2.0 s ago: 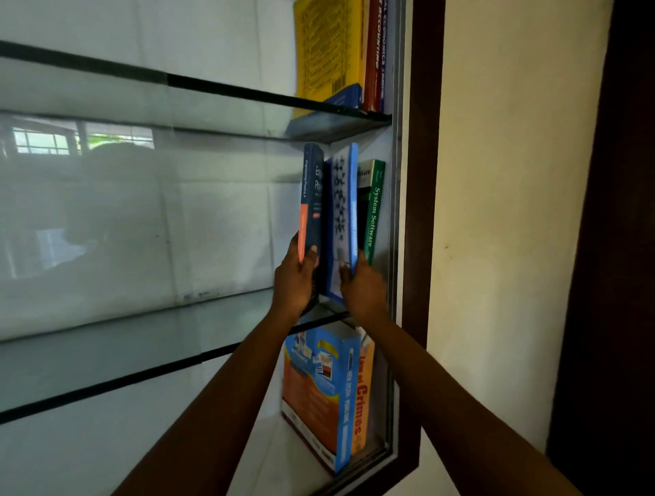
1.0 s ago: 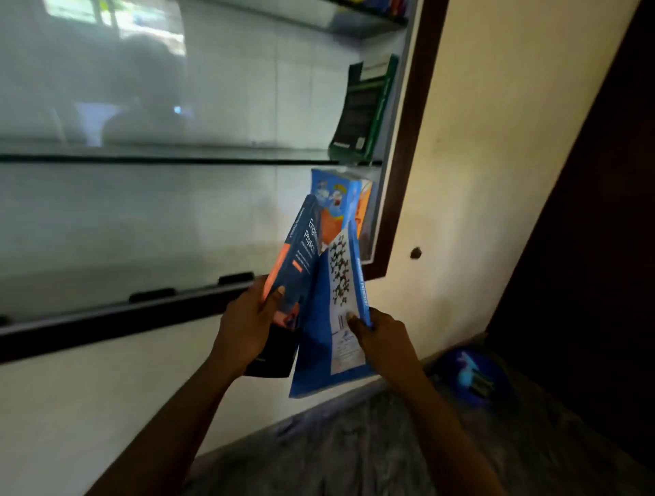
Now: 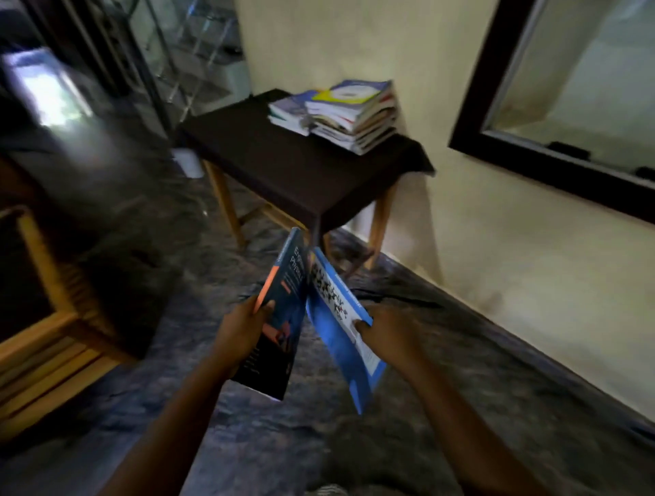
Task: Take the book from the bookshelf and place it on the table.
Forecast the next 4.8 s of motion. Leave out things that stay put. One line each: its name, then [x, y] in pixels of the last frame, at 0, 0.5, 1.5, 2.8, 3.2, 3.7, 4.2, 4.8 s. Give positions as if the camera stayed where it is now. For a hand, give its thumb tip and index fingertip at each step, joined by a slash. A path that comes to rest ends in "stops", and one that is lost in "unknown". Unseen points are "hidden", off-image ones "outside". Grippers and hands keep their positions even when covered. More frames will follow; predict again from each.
dark blue and orange Engineering Physics book: [278, 315] [177, 204] [255, 72] [265, 91] [265, 91] hidden hidden hidden
light blue chemistry book with molecule cover: [343, 327] [223, 197] [266, 87] [287, 75] [299, 93] [282, 76] [280, 92] hidden
left hand: [270, 303]/[276, 304] [161, 180]/[167, 181] [252, 59]/[260, 71] [286, 63]/[292, 72] [296, 79]/[302, 91] [265, 84]/[274, 85] [264, 161]/[269, 166] [328, 326]/[333, 332]
right hand: [354, 311]/[362, 305] [226, 181]/[234, 184] [256, 74]/[270, 77] [265, 66]/[276, 66] [283, 96]/[285, 101] [276, 108]/[283, 121] [251, 219]/[260, 230] [240, 402]/[242, 417]

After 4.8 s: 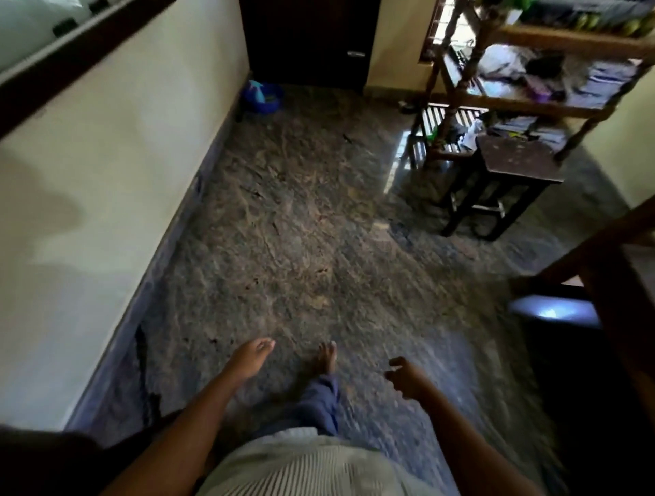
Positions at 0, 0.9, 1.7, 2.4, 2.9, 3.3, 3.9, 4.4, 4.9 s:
left hand: [270, 349]/[269, 347] [266, 127]/[263, 132] outside outside outside outside outside outside outside
right hand: [386, 375]/[390, 369] [350, 119]/[351, 121] outside outside outside outside outside outside outside

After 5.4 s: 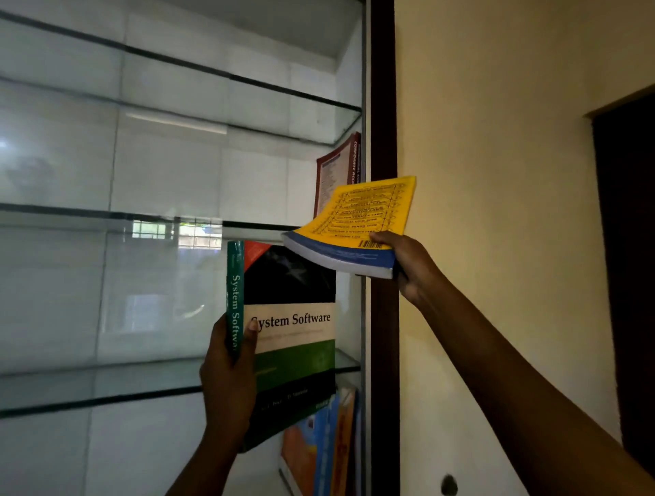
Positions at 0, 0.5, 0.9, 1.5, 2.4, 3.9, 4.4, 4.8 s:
green and black System Software book: [285, 337] outside hidden hidden hidden hidden hidden hidden
yellow Code of Civil Procedure book: [356, 223] outside hidden hidden hidden hidden hidden hidden
left hand: [249, 324]/[245, 307] outside unknown
right hand: [369, 235]/[369, 231] outside unknown

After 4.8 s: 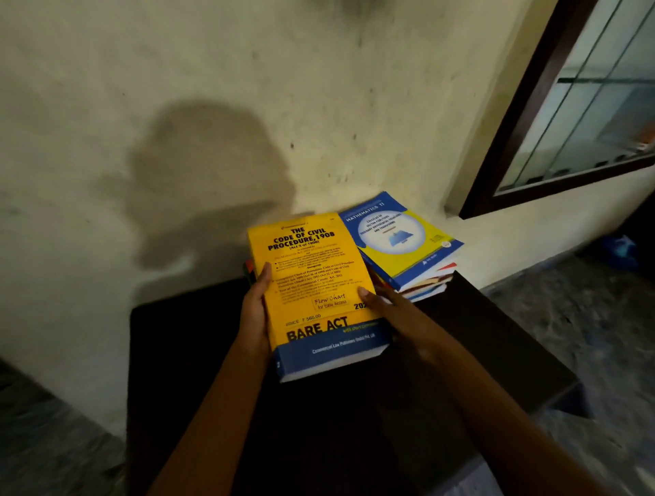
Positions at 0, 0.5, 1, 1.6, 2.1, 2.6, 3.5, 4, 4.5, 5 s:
left hand: [272, 263]/[294, 262] [283, 308]/[280, 294] [418, 323]/[412, 301] outside [636, 333]/[621, 336] outside outside outside outside outside
right hand: [359, 292]/[352, 292] [342, 283]/[345, 296] [437, 364]/[431, 352] outside outside outside outside outside outside outside

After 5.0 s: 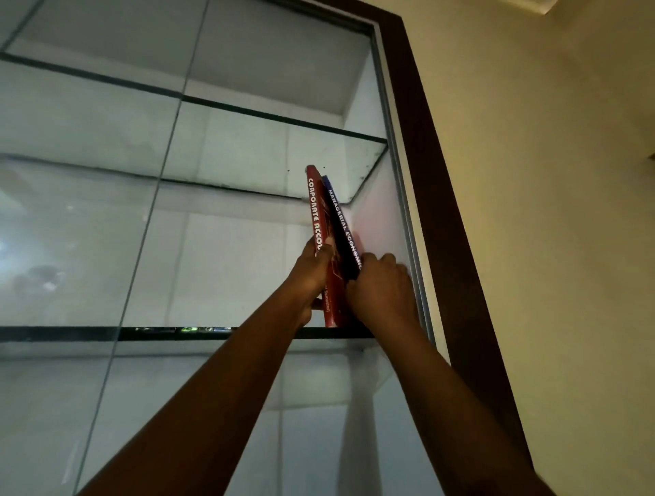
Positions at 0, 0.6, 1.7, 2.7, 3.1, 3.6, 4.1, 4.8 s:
dark red Corporate Accounting book: [322, 243] [298, 227] hidden hidden hidden hidden hidden hidden
right hand: [344, 272]/[363, 256] [352, 251]/[366, 232] unknown

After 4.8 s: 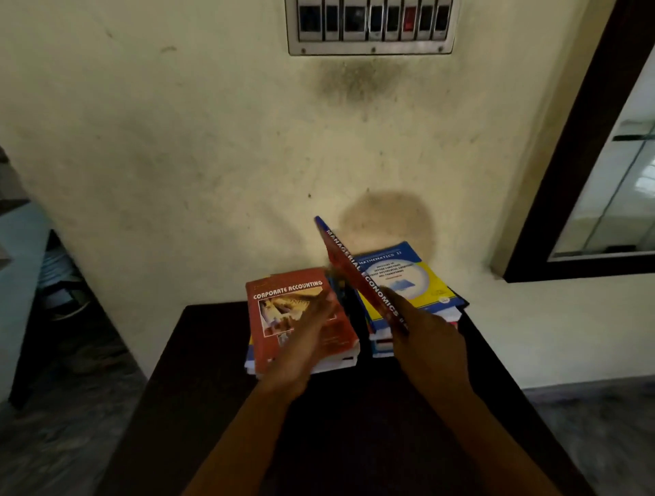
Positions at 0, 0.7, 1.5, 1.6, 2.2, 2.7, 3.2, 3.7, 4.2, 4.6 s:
red Managerial Economics book: [360, 276] [313, 304] [302, 320] [302, 320] hidden hidden hidden hidden hidden hidden
left hand: [342, 294]/[340, 293] [242, 276]/[259, 279] [447, 348]/[463, 345] [530, 392]/[549, 390] outside outside outside outside outside outside
right hand: [388, 309]/[387, 276] [337, 295]/[333, 294] [507, 444]/[502, 430] [599, 494]/[588, 476] outside outside outside outside outside outside

